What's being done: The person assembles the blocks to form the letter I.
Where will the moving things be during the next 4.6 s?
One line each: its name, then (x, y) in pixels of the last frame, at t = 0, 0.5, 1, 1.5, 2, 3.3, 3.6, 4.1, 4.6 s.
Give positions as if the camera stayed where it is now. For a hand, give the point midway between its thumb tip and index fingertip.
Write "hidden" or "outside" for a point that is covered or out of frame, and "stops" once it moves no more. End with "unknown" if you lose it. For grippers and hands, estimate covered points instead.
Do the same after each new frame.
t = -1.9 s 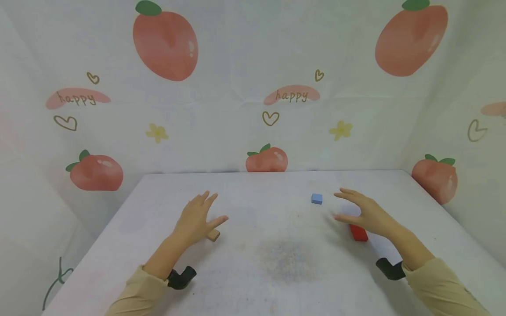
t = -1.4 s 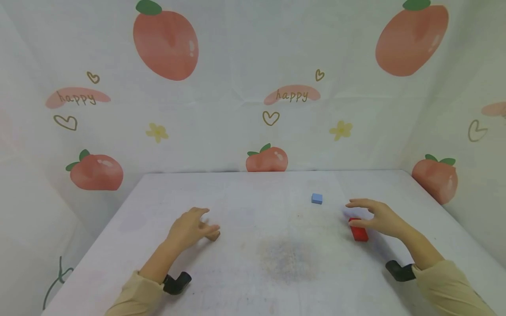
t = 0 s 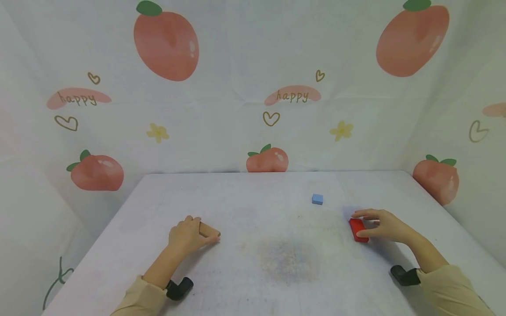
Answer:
long natural wood block: (208, 230) (208, 230) (207, 230) (209, 229) (215, 227) (234, 222) (239, 223) (244, 224) (250, 225)
left hand: (204, 233) (203, 238) (203, 237) (206, 235) (211, 230) (230, 225) (235, 225) (241, 227) (247, 228)

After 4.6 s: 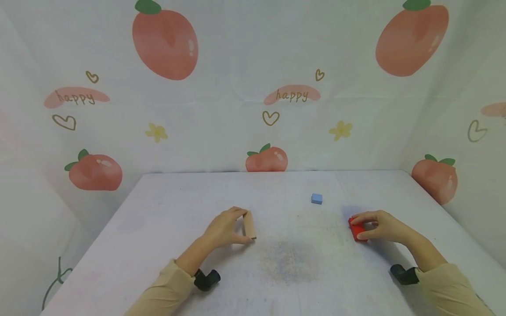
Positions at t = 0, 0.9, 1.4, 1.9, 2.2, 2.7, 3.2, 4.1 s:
long natural wood block: (250, 225) (259, 227) (266, 228) (271, 230) (274, 230) (279, 229) (283, 229) (285, 228)
left hand: (247, 227) (257, 230) (264, 230) (270, 231) (273, 231) (278, 232) (281, 231) (284, 230)

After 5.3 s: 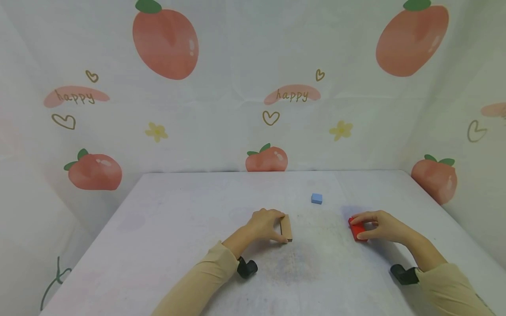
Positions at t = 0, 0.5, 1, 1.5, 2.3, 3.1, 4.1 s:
red rectangular block: (357, 230) (357, 230) (357, 230) (357, 230) (358, 230) (351, 228) (336, 229)
right hand: (353, 233) (353, 234) (353, 233) (359, 230) (360, 232) (353, 231) (338, 231)

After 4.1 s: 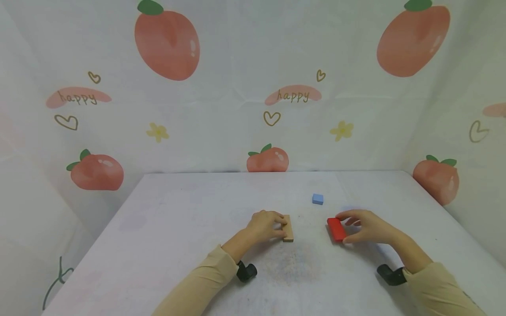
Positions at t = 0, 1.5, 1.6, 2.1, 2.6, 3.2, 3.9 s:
red rectangular block: (337, 230) (324, 234) (322, 234) (317, 238) (314, 241) (311, 245) (307, 248)
right hand: (339, 232) (326, 236) (324, 237) (319, 240) (315, 243) (313, 246) (310, 250)

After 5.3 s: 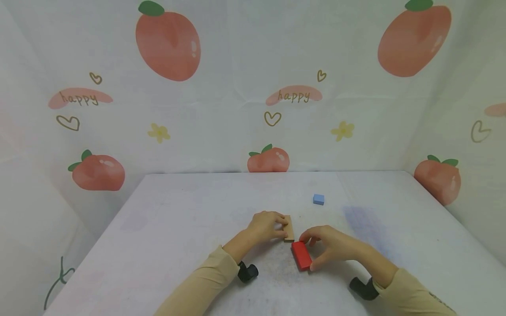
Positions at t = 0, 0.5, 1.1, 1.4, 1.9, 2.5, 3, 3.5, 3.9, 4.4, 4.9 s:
red rectangular block: (301, 255) (299, 256) (295, 257) (294, 257) (292, 256) stops

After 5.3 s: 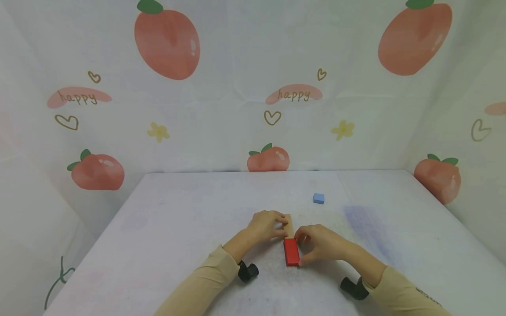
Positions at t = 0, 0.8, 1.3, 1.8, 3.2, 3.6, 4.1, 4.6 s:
left hand: (286, 231) (286, 230) (289, 236) (290, 242) stops
right hand: (296, 255) (296, 254) (307, 230) (323, 208) (322, 201) stops

